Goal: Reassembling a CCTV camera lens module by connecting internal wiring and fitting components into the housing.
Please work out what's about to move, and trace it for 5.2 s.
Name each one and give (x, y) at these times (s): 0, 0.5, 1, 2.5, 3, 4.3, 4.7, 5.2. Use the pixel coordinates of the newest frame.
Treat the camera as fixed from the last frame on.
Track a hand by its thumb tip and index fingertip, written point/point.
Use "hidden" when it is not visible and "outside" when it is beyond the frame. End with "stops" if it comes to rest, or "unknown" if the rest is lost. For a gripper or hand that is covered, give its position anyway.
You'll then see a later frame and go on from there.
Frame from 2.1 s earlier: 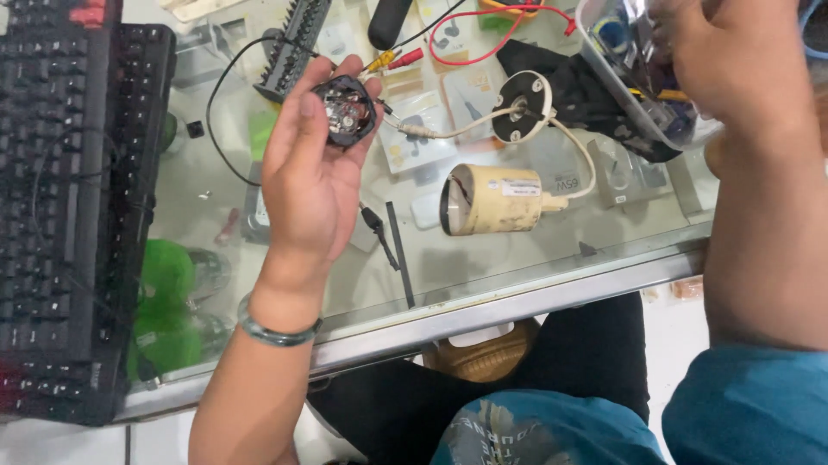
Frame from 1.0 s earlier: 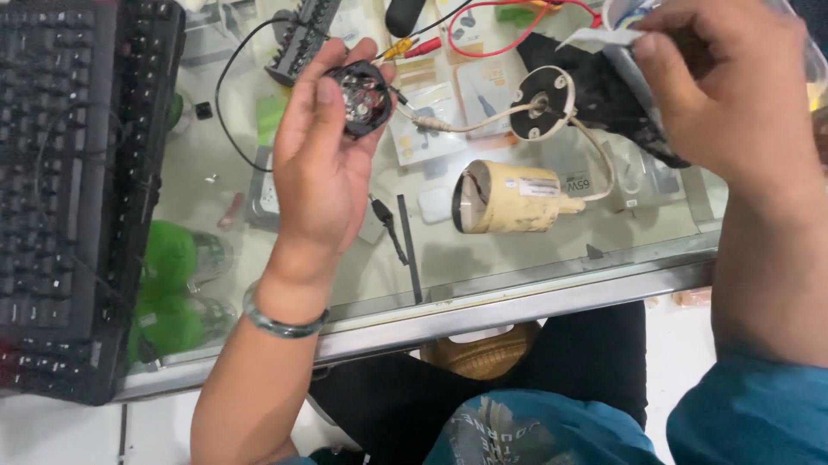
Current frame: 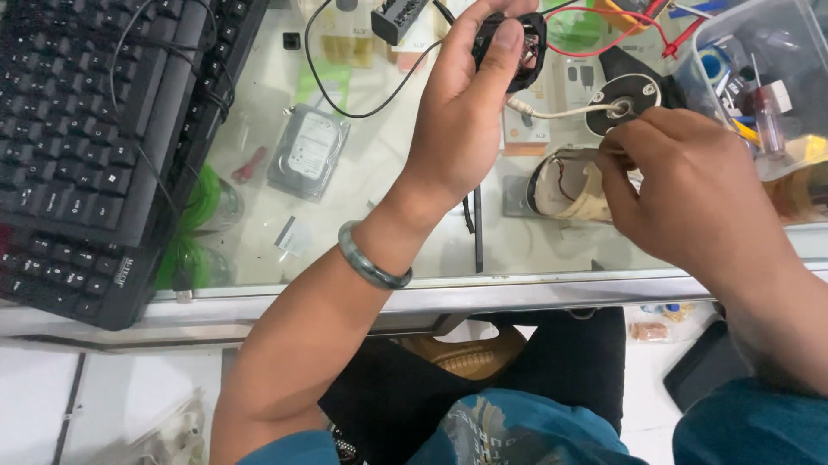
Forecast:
black camera lens module: (515, 52) (517, 55) (519, 56) (595, 128) (615, 150) (602, 112) (606, 110) (593, 112)
metal tweezers: (589, 155) (601, 161) (592, 166) (599, 194) (619, 211) (593, 203) (596, 201) (608, 175)
left hand: (508, 29)/(527, 4) (511, 35)/outside (512, 36)/(521, 1) (606, 130)/(611, 98) (616, 193)/(631, 119) (598, 122)/(592, 96) (600, 120)/(599, 92) (590, 114)/(582, 91)
right hand: (606, 155)/(615, 155) (615, 162)/(629, 163) (613, 161)/(624, 171) (611, 211)/(627, 199) (641, 228)/(662, 209) (618, 214)/(637, 229) (615, 211)/(636, 224) (626, 192)/(641, 183)

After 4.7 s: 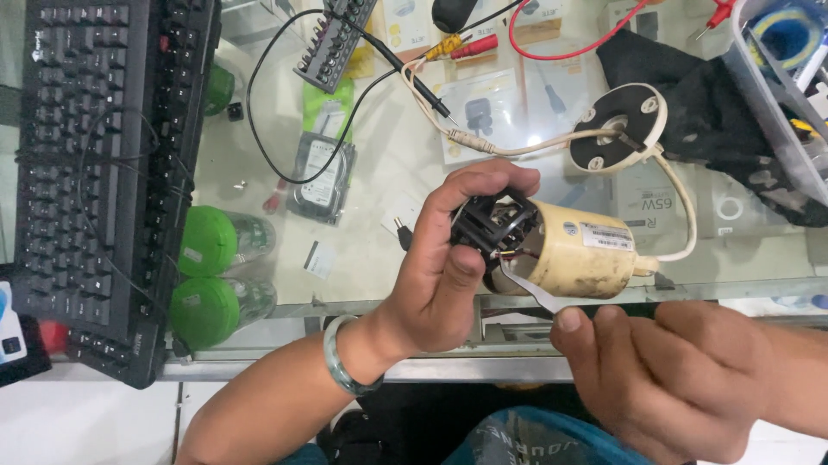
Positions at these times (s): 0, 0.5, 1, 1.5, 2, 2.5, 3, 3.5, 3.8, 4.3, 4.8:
black camera lens module: (494, 223) (496, 211) (499, 214) (497, 229) (494, 237) (481, 213) (481, 209) (477, 209) (472, 210) (470, 213) (464, 214)
metal tweezers: (542, 296) (552, 269) (545, 273) (556, 288) (572, 281) (603, 258) (621, 241) (641, 235) (625, 239) (623, 244) (616, 245)
left hand: (464, 256)/(503, 184) (465, 236)/(500, 166) (474, 240)/(503, 169) (472, 265)/(505, 185) (471, 267)/(501, 193) (465, 242)/(486, 165) (471, 235)/(485, 159) (461, 234)/(482, 151) (462, 236)/(479, 157) (457, 236)/(476, 161) (446, 230)/(475, 159)
right hand: (566, 313)/(594, 332) (575, 294)/(595, 284) (561, 300)/(585, 299) (573, 326)/(591, 310) (587, 308)/(615, 300) (634, 295)/(648, 255) (694, 230)/(656, 207) (679, 246)/(618, 245) (657, 276)/(666, 237) (655, 267)/(667, 241) (649, 267)/(658, 239)

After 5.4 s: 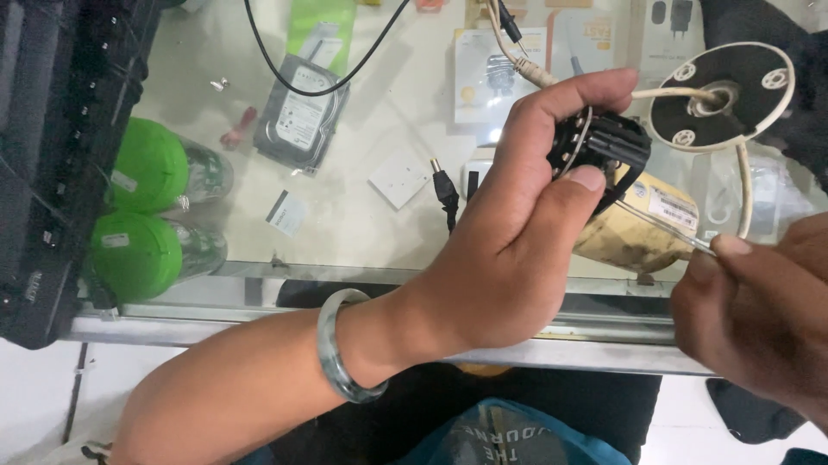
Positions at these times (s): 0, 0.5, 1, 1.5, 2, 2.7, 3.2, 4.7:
black camera lens module: (600, 152) (598, 150) (595, 155) (595, 161) (613, 164) (617, 160) (610, 157) (530, 64)
metal tweezers: (673, 231) (672, 229) (671, 236) (664, 238) (668, 242) (778, 256) (687, 267) (569, 190)
beige cylindrical CCTV housing: (637, 225) (637, 225) (637, 225) (637, 225) (637, 225) (637, 225) (622, 231) (651, 294)
left hand: (585, 171)/(622, 80) (587, 174)/(619, 87) (582, 182)/(608, 93) (580, 182)/(606, 101) (596, 180)/(633, 103) (588, 175)/(626, 97) (585, 164)/(620, 97) (496, 62)/outside
right hand: (700, 267)/(729, 232) (707, 261)/(728, 242) (692, 272)/(721, 254) (684, 267)/(712, 239) (684, 271)/(719, 248) (780, 265)/(776, 242) (644, 221)/(714, 235) (633, 299)/(607, 290)

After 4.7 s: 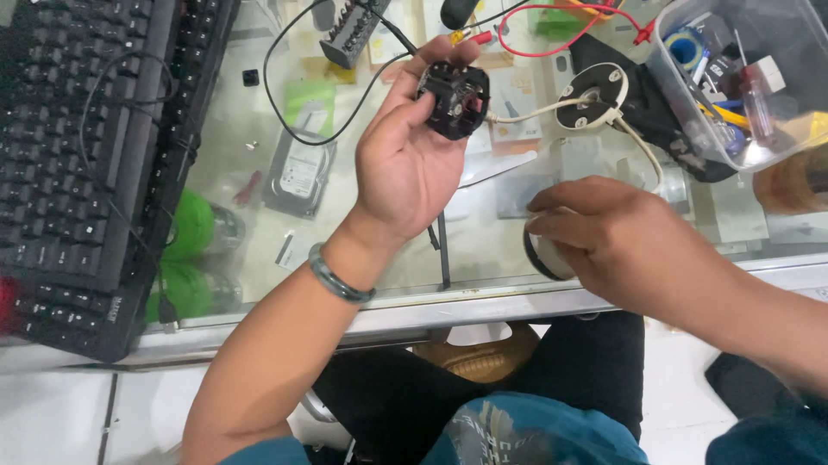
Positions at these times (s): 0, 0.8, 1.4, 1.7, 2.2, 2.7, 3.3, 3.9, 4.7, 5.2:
black camera lens module: (454, 99) (497, 133) (501, 144) (510, 155) (537, 176) (541, 188) (541, 193) (539, 191) (533, 171) (531, 177)
beige cylindrical CCTV housing: (576, 243) (535, 230) (535, 236) (531, 236) (534, 239) (535, 242) (540, 247) (539, 244) (532, 229) (536, 228)
left hand: (434, 101)/(447, 49) (475, 154)/(504, 89) (477, 164)/(505, 105) (485, 171)/(514, 124) (513, 180)/(551, 163) (516, 182)/(563, 162) (514, 176)/(564, 162) (512, 181)/(556, 159) (507, 174)/(546, 145) (509, 178)/(546, 151)
right hand: (552, 236)/(535, 234) (522, 198)/(530, 183) (536, 199)/(536, 190) (517, 195)/(535, 187) (551, 214)/(586, 206) (562, 219)/(615, 220) (577, 221)/(613, 223) (567, 212)/(596, 229) (544, 198)/(597, 196) (543, 202)/(602, 207)

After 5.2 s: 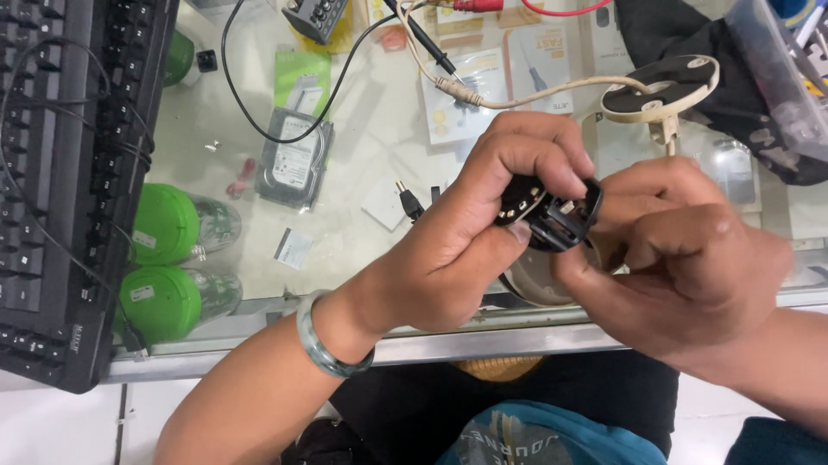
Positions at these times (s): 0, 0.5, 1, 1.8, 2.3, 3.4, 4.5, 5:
black camera lens module: (550, 212) (551, 218) (547, 197) (483, 136) (470, 133) (450, 131) (500, 236) (512, 247)
beige cylindrical CCTV housing: (556, 262) (557, 259) (563, 250) (588, 240) (556, 255) (558, 249) (561, 281) (562, 274)
left hand: (517, 218)/(571, 194) (513, 221)/(571, 203) (513, 207)/(562, 178) (460, 167)/(466, 87) (456, 161)/(459, 76) (428, 165)/(416, 72) (460, 250)/(463, 205) (469, 258)/(479, 224)
right hand: (567, 234)/(651, 256) (562, 225)/(648, 253) (562, 218)/(625, 237) (567, 256)/(579, 229) (542, 219)/(546, 226) (559, 215)/(551, 214) (524, 254)/(539, 259) (536, 256)/(551, 263)

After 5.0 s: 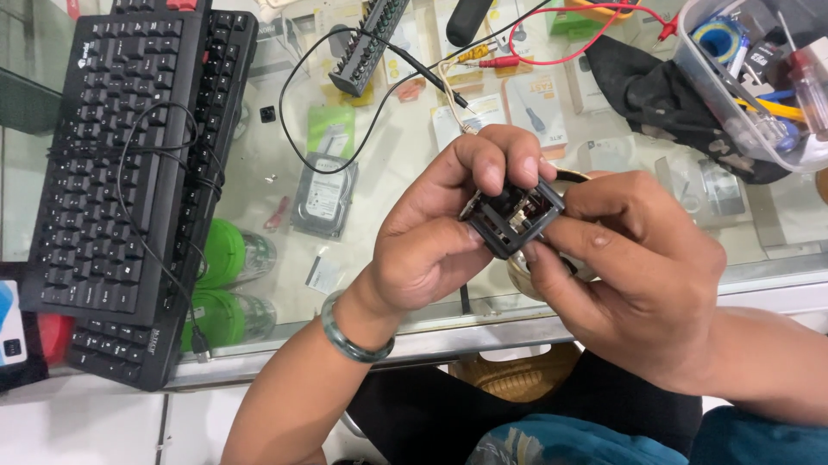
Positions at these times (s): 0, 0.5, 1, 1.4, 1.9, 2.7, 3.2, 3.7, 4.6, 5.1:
black camera lens module: (512, 212) (512, 201) (527, 213) (532, 220) (480, 201) (530, 252) (538, 247) (535, 243) (555, 241) (556, 246)
beige cylindrical CCTV housing: (554, 240) (547, 238) (569, 218) (574, 211) (583, 273) (617, 248) (619, 234) (619, 227) (608, 214) (603, 209)
left hand: (484, 226)/(488, 194) (486, 220)/(488, 183) (494, 229)/(504, 195) (506, 231)/(513, 205) (456, 220)/(448, 183) (498, 253)/(500, 234) (505, 257)/(523, 234) (506, 250)/(528, 230) (509, 246)/(528, 221) (510, 249)/(536, 231)
right hand: (533, 229)/(544, 233) (531, 220)/(528, 212) (534, 241)/(545, 240) (536, 251)/(549, 264) (627, 317)/(624, 296) (567, 301)/(567, 285) (557, 273)/(560, 281) (562, 276)/(560, 280) (551, 276)/(594, 279) (557, 270)/(616, 276)

